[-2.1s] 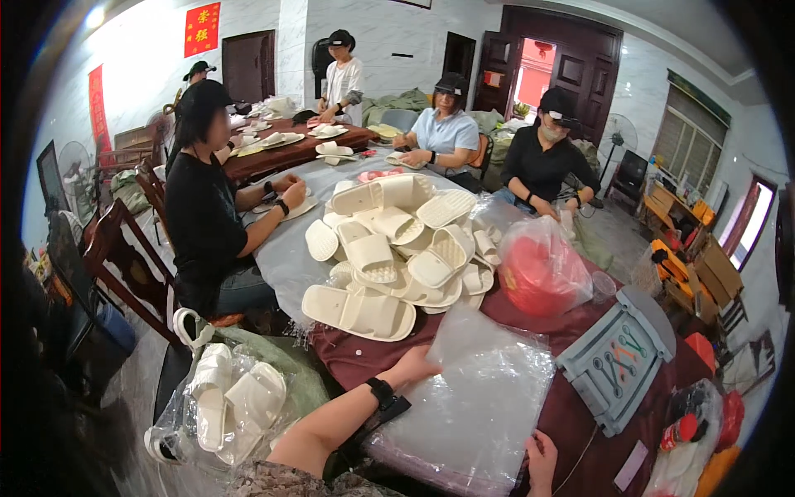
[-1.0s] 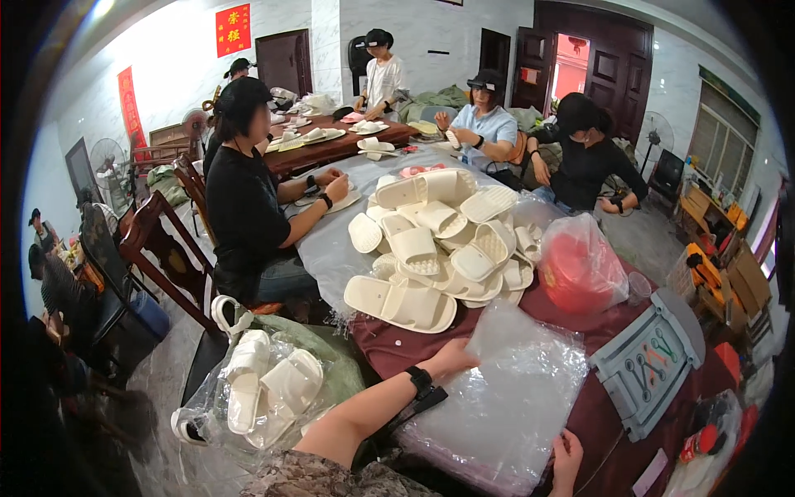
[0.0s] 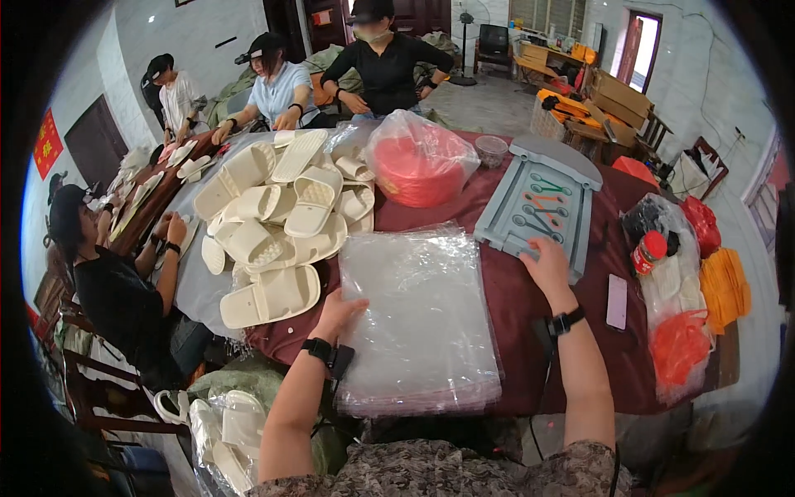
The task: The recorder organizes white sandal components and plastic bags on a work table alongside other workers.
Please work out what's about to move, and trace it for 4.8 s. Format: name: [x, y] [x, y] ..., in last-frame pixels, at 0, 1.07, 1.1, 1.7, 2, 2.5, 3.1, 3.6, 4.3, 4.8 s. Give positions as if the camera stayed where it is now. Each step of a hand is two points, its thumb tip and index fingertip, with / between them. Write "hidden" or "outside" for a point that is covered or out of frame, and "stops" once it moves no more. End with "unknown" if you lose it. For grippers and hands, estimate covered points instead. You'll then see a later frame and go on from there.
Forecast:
stack of clear plastic bags: [416, 318] [420, 322] [420, 320] [448, 308] [443, 309] [439, 301] [448, 297] [430, 303] stops
blue-gray plastic lacing board: [542, 207] [539, 194] [537, 191] [546, 184] [547, 191] [545, 192] [542, 197] [526, 220] stops
left hand: [366, 302]/[361, 294] [369, 300]/[365, 293] [370, 299]/[365, 291] [410, 277]/[404, 269] [407, 275]/[402, 264] [466, 324]/[473, 284] [487, 317]/[485, 273] [400, 455]/[437, 417] outside outside
right hand: [522, 257]/[528, 244] [500, 243]/[498, 231] [500, 242]/[499, 229] [509, 228]/[509, 217] [505, 245]/[505, 233] [505, 245]/[504, 233] [500, 251]/[500, 239] [496, 314]/[494, 296] [502, 355]/[502, 340] [496, 358]/[497, 341]

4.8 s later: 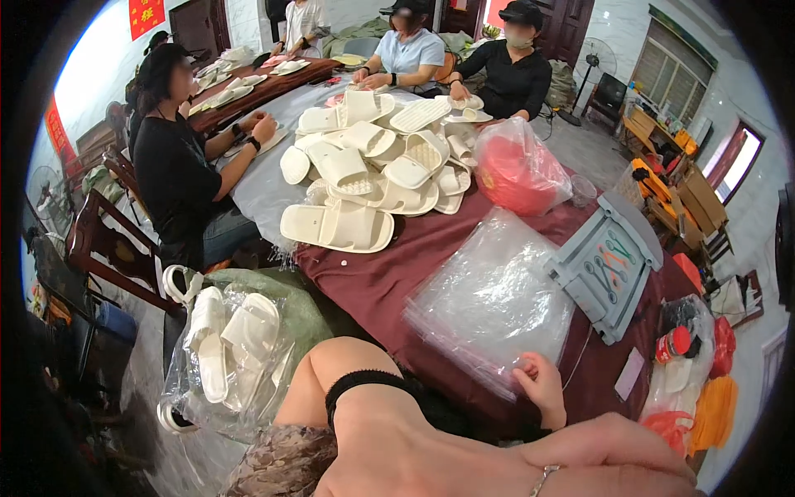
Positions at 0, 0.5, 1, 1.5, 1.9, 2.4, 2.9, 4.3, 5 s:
left hand: outside/[644, 475] outside/[643, 468] outside/[621, 443] [555, 467]/[621, 391] [540, 347]/[602, 270] [432, 309]/[432, 274] [428, 316]/[425, 286] stops
right hand: [518, 372]/[525, 358] [519, 370]/[528, 360] [516, 371]/[525, 358] [512, 370]/[521, 357] [511, 376]/[522, 362] [544, 389]/[567, 371] stops

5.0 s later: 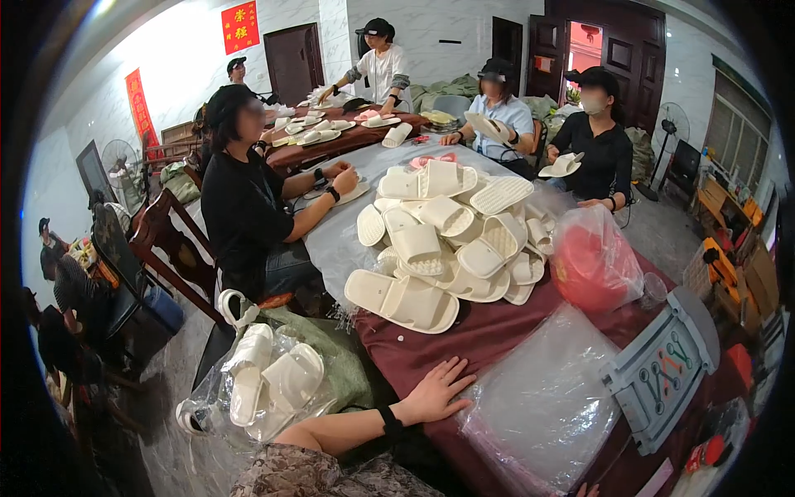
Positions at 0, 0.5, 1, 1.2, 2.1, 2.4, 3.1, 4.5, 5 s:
right hand: [556, 495]/[589, 482] [556, 491]/[589, 478] [557, 493]/[589, 481] [557, 493]/[588, 482] [558, 493]/[589, 481] [557, 495]/[590, 482] outside/[584, 483] [560, 484]/[582, 462] [562, 488]/[584, 464]

